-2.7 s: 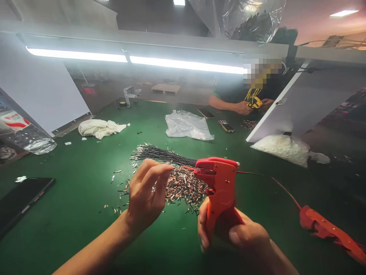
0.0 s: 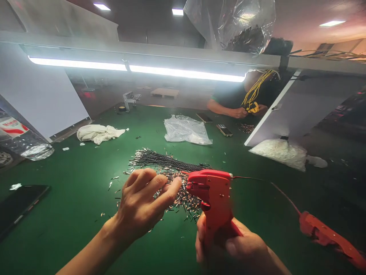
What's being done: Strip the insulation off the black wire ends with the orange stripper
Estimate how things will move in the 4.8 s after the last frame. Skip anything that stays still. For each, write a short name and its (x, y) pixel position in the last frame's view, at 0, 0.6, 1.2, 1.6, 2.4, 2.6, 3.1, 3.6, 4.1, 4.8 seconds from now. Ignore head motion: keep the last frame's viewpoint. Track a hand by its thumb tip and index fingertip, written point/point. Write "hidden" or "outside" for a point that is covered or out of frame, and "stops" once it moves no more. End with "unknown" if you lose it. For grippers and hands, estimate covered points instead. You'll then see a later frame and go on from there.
orange wire stripper: (218, 209) (214, 208) (211, 204) (207, 205) (211, 209) (214, 211) (216, 212) (216, 210) (238, 181) (212, 195)
short black wire: (188, 180) (184, 179) (181, 178) (180, 178) (184, 181) (185, 185) (185, 184) (185, 183) hidden hidden
left hand: (167, 184)/(181, 184) (168, 181)/(179, 179) (171, 181)/(176, 185) (172, 182)/(177, 183) (170, 184)/(179, 184) (167, 186)/(180, 188) (170, 187)/(180, 185) (172, 187)/(180, 189) (177, 193)/(185, 193) (198, 214)/(199, 213)
right hand: (233, 253)/(203, 235) (223, 244)/(209, 241) (212, 235)/(205, 236) (218, 243)/(199, 239) (219, 244)/(200, 245) (220, 249)/(202, 240) (212, 245)/(198, 233) (220, 249)/(201, 244) (221, 198)/(219, 190) (200, 214)/(199, 207)

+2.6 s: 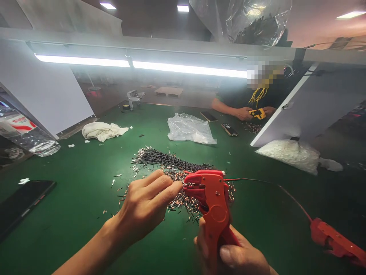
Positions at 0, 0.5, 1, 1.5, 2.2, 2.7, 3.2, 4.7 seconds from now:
orange wire stripper: (217, 214) (220, 215) (220, 213) (245, 183) (215, 197) (218, 194) (221, 191) (233, 183)
left hand: (168, 186)/(182, 189) (171, 187)/(183, 186) (174, 187)/(182, 190) (179, 194)/(187, 194) (201, 217)/(202, 215) (200, 217)/(204, 213) (202, 220)/(203, 222) (194, 205)/(199, 210)
right hand: (224, 255)/(204, 244) (215, 250)/(200, 236) (223, 255)/(203, 248) (226, 201)/(224, 192) (202, 217)/(202, 208) (206, 209)/(203, 204) (208, 214)/(207, 203) (215, 197)/(219, 189)

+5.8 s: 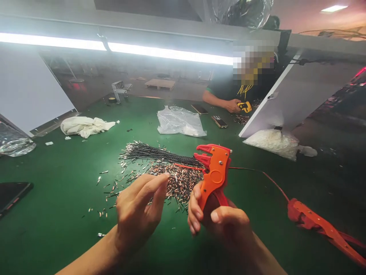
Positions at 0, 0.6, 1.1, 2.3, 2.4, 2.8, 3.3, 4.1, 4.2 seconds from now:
orange wire stripper: (215, 179) (203, 182) (204, 182) (211, 179) (206, 181) (202, 191) (200, 195) (200, 196) (199, 191)
left hand: (164, 183)/(170, 180) (202, 226)/(188, 192) (184, 204)/(184, 183) (164, 177)/(168, 175) (164, 178)/(169, 175) (178, 192)/(185, 186) (177, 192)/(183, 192) (179, 198)/(184, 200) (178, 199)/(184, 198)
right hand: (215, 220)/(199, 199) (200, 223)/(187, 210) (212, 223)/(190, 200) (218, 209)/(189, 185) (214, 214)/(181, 195) (212, 217)/(186, 223) (210, 209)/(201, 240) (203, 211)/(199, 236) (201, 209)/(200, 233)

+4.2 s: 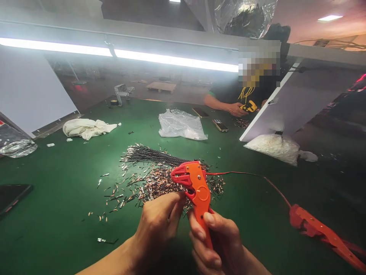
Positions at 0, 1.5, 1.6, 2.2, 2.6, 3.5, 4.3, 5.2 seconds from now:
orange wire stripper: (202, 197) (201, 192) (202, 194) (206, 194) (202, 192) (204, 204) (204, 208) (202, 206)
short black wire: (186, 194) hidden hidden (191, 199) (185, 191) (173, 174) (179, 177) (174, 177)
left hand: (180, 204)/(187, 203) (172, 194)/(176, 191) (171, 197)/(177, 189) (196, 224)/(190, 199) (189, 221)/(195, 200) (159, 179)/(168, 177) (159, 181)/(169, 179) (161, 179)/(169, 180)
right hand: (203, 215)/(202, 240) (207, 223)/(191, 220) (208, 228)/(190, 226) (207, 228)/(190, 224) (206, 237)/(193, 223) (213, 251)/(186, 231) (213, 254)/(188, 239) (199, 236)/(191, 238)

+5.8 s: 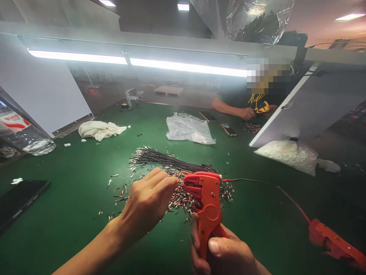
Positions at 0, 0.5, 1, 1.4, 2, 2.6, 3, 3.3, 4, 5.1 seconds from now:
orange wire stripper: (211, 213) (210, 215) (211, 216) (209, 214) (208, 214) (214, 195) (212, 199) (212, 204) (213, 207) (208, 206)
short black wire: (184, 182) (184, 184) (182, 181) (182, 180) (182, 182) (179, 175) (177, 170) (179, 175) (183, 182) (180, 177)
left hand: (173, 184)/(179, 188) (165, 182)/(177, 189) (169, 183)/(177, 184) (169, 180)/(174, 185) (169, 182)/(176, 186) (165, 175)/(168, 172) (159, 178)/(169, 173) (161, 180)/(171, 178) (161, 184)/(174, 186) (162, 179)/(172, 179)
right hand: (212, 245)/(199, 245) (210, 242)/(194, 248) (210, 244)/(196, 246) (207, 247)/(198, 248) (206, 245)/(199, 250) (214, 244)/(201, 205) (214, 228)/(191, 207) (220, 243)/(192, 222) (217, 251)/(199, 248) (201, 225)/(201, 241)

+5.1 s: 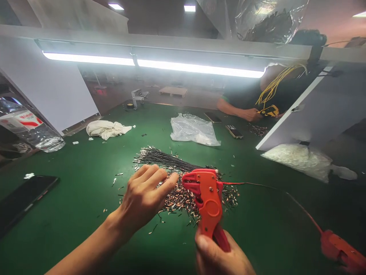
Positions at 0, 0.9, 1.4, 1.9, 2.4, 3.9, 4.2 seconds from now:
orange wire stripper: (212, 209) (224, 206) (226, 201) (221, 212) (218, 216) (219, 213) (224, 210)
left hand: (165, 179)/(176, 180) (173, 180)/(176, 182) (172, 182)/(181, 183) (160, 177)/(174, 177) (165, 180)/(178, 183) (169, 181)/(179, 180) (165, 176)/(174, 174)
right hand: (205, 229)/(204, 244) (220, 237)/(202, 222) (229, 236)/(206, 214) (229, 263)/(200, 239) (220, 261)/(200, 246) (220, 246)/(205, 251) (224, 240)/(204, 232)

